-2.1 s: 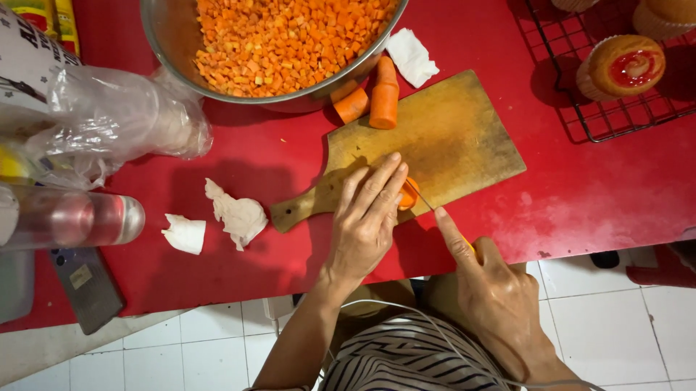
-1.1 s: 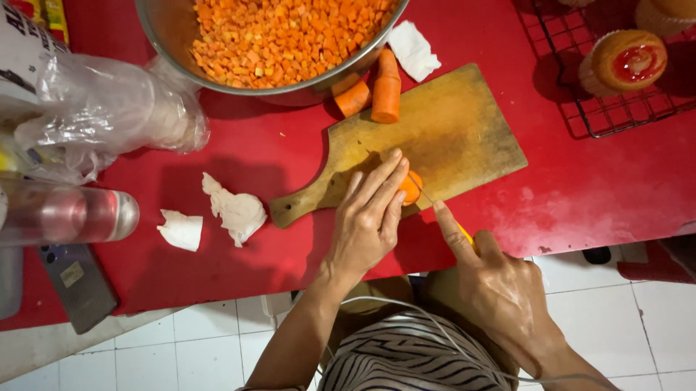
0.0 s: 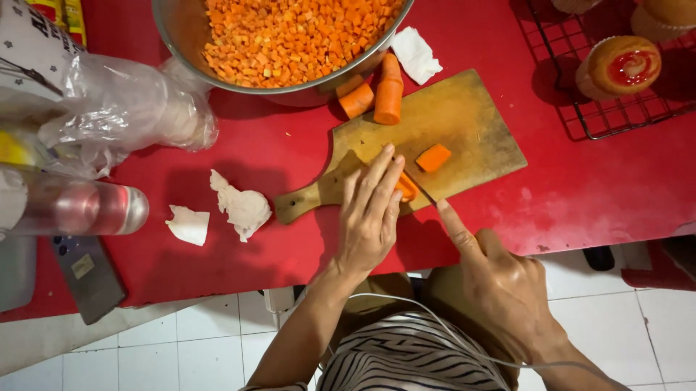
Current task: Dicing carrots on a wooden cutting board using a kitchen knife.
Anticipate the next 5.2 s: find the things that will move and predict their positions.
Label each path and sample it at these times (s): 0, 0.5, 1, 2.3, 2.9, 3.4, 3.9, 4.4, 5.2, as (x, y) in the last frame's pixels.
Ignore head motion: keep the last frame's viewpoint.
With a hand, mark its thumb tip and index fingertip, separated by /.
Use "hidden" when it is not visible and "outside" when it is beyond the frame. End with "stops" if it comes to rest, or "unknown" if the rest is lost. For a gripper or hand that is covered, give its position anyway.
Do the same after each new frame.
left hand: (396, 190)/(400, 160) (395, 188)/(403, 161) (397, 188)/(402, 161) (402, 186)/(401, 158) (401, 188)/(397, 157) (402, 188)/(386, 146) (393, 191)/(387, 155) stops
right hand: (488, 249)/(448, 208) (486, 251)/(444, 209) (486, 251)/(443, 211) (478, 250)/(441, 210) (480, 250)/(436, 206) (454, 258)/(433, 201) (479, 249)/(440, 209) (474, 249)/(439, 209) (442, 253)/(436, 212)

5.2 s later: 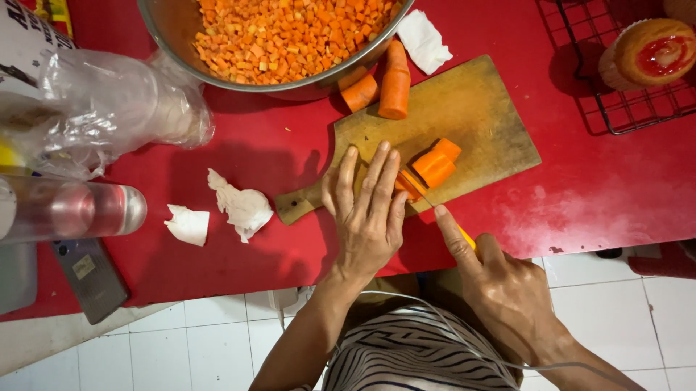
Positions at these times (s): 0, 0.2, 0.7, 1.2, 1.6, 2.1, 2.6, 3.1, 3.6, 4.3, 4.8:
yellow-handled kitchen knife: (433, 206) (433, 205) (432, 202) (428, 199) (436, 190) (429, 206) (429, 208) (429, 209) (427, 205) (425, 199) (423, 205)
left hand: (406, 193)/(396, 154) (406, 191)/(400, 153) (407, 190)/(397, 153) (407, 191)/(398, 153) (406, 196)/(388, 146) (404, 195)/(384, 149) (404, 194)/(391, 149) (406, 193)/(391, 148) (406, 191)/(391, 147) (405, 192)/(389, 146) (397, 192)/(367, 144)
right hand: (450, 255)/(444, 215) (450, 256)/(444, 215) (443, 265)/(441, 215) (448, 251)/(438, 206) (481, 239)/(455, 198) (471, 255)/(443, 216) (470, 252)/(440, 215) (442, 258)/(436, 217) (469, 253)/(436, 216) (443, 264)/(435, 205) (480, 259)/(442, 219)

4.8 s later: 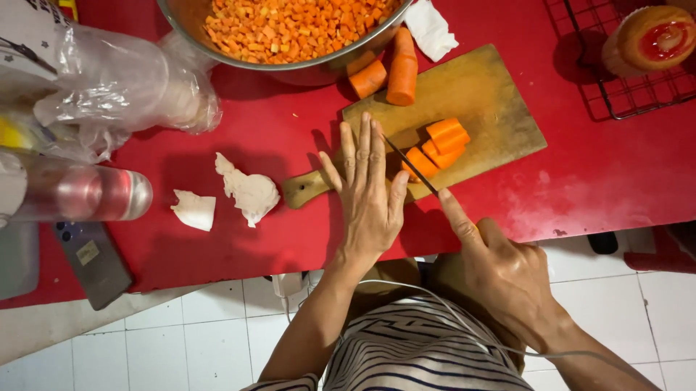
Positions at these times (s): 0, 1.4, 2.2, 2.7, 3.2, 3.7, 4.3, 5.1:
yellow-handled kitchen knife: (430, 187) (430, 189) (426, 175) (436, 171) (446, 164) (494, 144) (523, 138) (517, 138)
carrot chunk: (410, 172) (410, 170) (406, 172) (399, 157) (404, 165) (412, 150) (390, 135) (390, 135)
carrot slice: (447, 134) (447, 134) (447, 134) (447, 134) (470, 126) (466, 131) (483, 126) (454, 136)
left hand: (405, 172)/(376, 125) (414, 179)/(406, 138) (418, 183)/(408, 152) (404, 156)/(399, 142) (421, 173)/(405, 142) (416, 162)/(417, 143) (464, 159)/(489, 131) (434, 143)/(453, 122)
right hand: (485, 240)/(450, 198) (463, 235)/(439, 199) (463, 216)/(444, 176) (476, 220)/(457, 170) (473, 211)/(473, 166) (506, 189)/(507, 156) (533, 179)/(531, 151) (524, 180)/(524, 153)

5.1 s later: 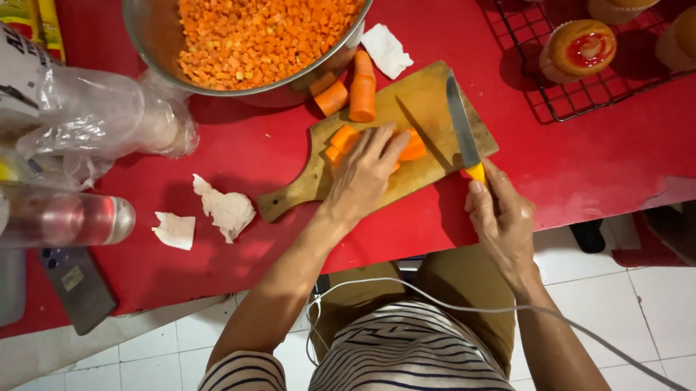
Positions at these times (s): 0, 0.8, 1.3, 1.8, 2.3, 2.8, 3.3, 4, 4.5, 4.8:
yellow-handled kitchen knife: (467, 144) (467, 143) (466, 142) (466, 144) (468, 142) (465, 142) (452, 158) (437, 170) stops
carrot slice: (410, 146) (410, 153) (410, 153) (410, 153) (410, 153) (410, 153) (402, 158) (415, 156) stops
left hand: (395, 154)/(408, 133) (409, 161)/(409, 148) (370, 172)/(374, 174) (395, 201)/(380, 177) (352, 153)/(354, 143) (398, 161)/(394, 135) (398, 163)/(408, 140) (417, 162)/(413, 139) (414, 161)/(415, 148) (417, 160)/(419, 144)
right hand: (476, 182)/(475, 158) (476, 185)/(474, 160) (476, 185)/(473, 160) (477, 186)/(473, 160) (476, 184)/(474, 159) (477, 185)/(475, 161) (463, 205)/(461, 187) (459, 222)/(447, 181) (458, 226)/(444, 184) (463, 231)/(445, 183)

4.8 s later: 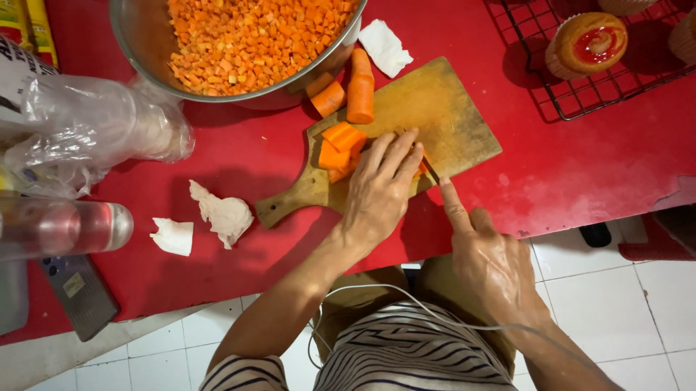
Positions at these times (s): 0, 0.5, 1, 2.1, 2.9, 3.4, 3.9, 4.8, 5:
yellow-handled kitchen knife: (436, 177) (433, 173) (430, 180) (428, 177) (453, 162) (449, 163) (435, 168) (431, 175) (428, 168)
carrot slice: (418, 164) (418, 160) (420, 160) (417, 155) (420, 158) (410, 155) (406, 154) (415, 153) (415, 150)
left hand: (417, 163)/(419, 147) (409, 165)/(417, 140) (406, 165)/(414, 148) (405, 161)/(410, 144) (434, 173)/(408, 140) (402, 172)/(402, 149) (406, 168)/(401, 154) (401, 170)/(407, 146) (402, 168)/(405, 148)
right hand: (465, 235)/(447, 185) (447, 251)/(440, 177) (457, 236)/(439, 185) (451, 254)/(438, 180) (498, 233)/(472, 165) (474, 214)/(458, 171) (461, 223)/(440, 179) (455, 235)/(439, 182) (448, 231)/(434, 178)

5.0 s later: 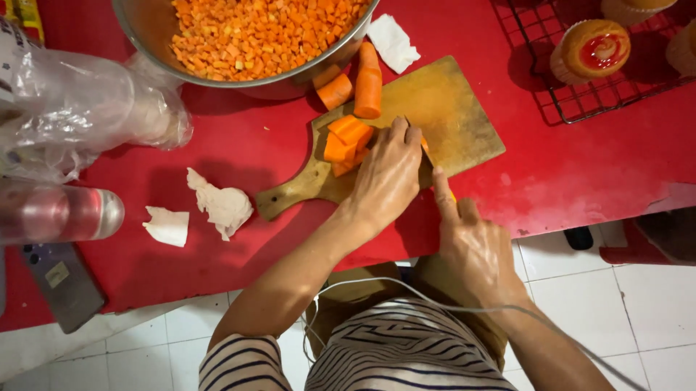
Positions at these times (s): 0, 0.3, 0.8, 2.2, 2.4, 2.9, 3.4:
yellow-handled kitchen knife: (433, 166) (432, 161) (430, 174) (425, 174) (425, 174) (422, 162) (424, 177)
left hand: (408, 165)/(411, 144) (401, 165)/(401, 150) (399, 170)/(405, 149) (391, 170)/(401, 151) (389, 169)/(401, 152) (393, 178)/(400, 154) (389, 170)/(400, 155)
right hand: (451, 228)/(439, 176) (455, 214)/(442, 170) (451, 231)/(436, 181) (450, 226)/(432, 177) (452, 229)/(433, 180) (447, 213)/(431, 168) (450, 231)/(433, 182)

